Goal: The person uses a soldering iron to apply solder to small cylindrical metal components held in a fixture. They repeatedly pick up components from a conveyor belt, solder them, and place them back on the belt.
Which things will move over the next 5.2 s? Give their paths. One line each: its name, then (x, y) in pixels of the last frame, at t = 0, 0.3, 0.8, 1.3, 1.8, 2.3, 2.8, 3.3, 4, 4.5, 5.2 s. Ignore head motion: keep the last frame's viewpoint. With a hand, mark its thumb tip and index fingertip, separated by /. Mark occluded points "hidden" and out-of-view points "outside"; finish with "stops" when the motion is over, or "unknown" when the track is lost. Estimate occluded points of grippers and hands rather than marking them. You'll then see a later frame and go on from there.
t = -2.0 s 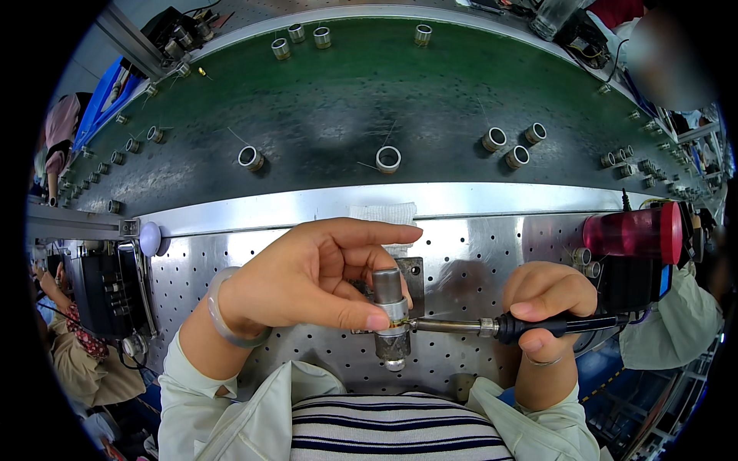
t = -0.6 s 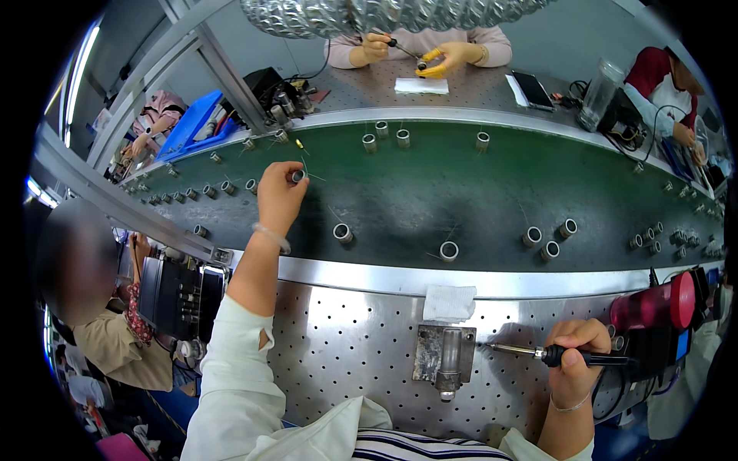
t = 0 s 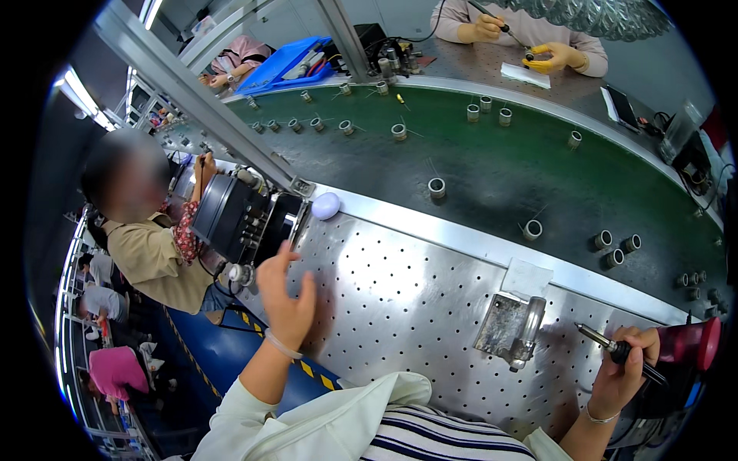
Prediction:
left hand: (306, 277)/(290, 244) (294, 275)/(260, 239) (280, 273)/(241, 248) (276, 273)/(241, 251) (281, 258)/(247, 233) (269, 276)/(240, 249) (277, 267)/(249, 235) (263, 264)/(244, 242) (278, 252)/(255, 220) (257, 253)/(238, 228) (261, 235)/(244, 212)

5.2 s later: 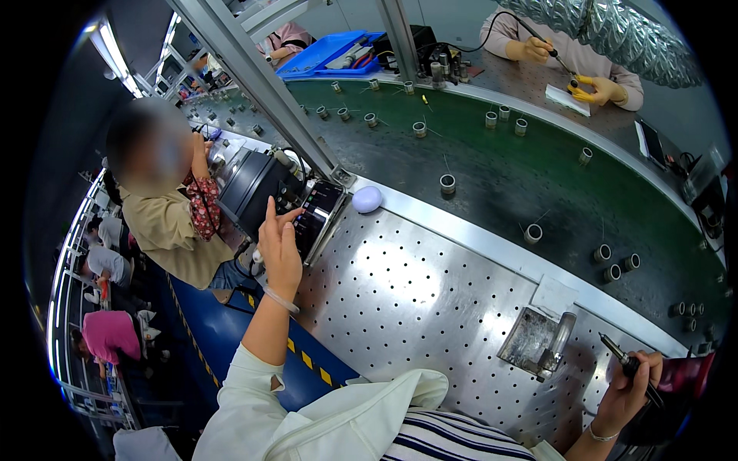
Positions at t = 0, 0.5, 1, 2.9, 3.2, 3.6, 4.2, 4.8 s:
left hand: (289, 224)/(273, 198) (251, 228)/(240, 205) (296, 246)/(263, 217) (306, 263)/(268, 224) stops

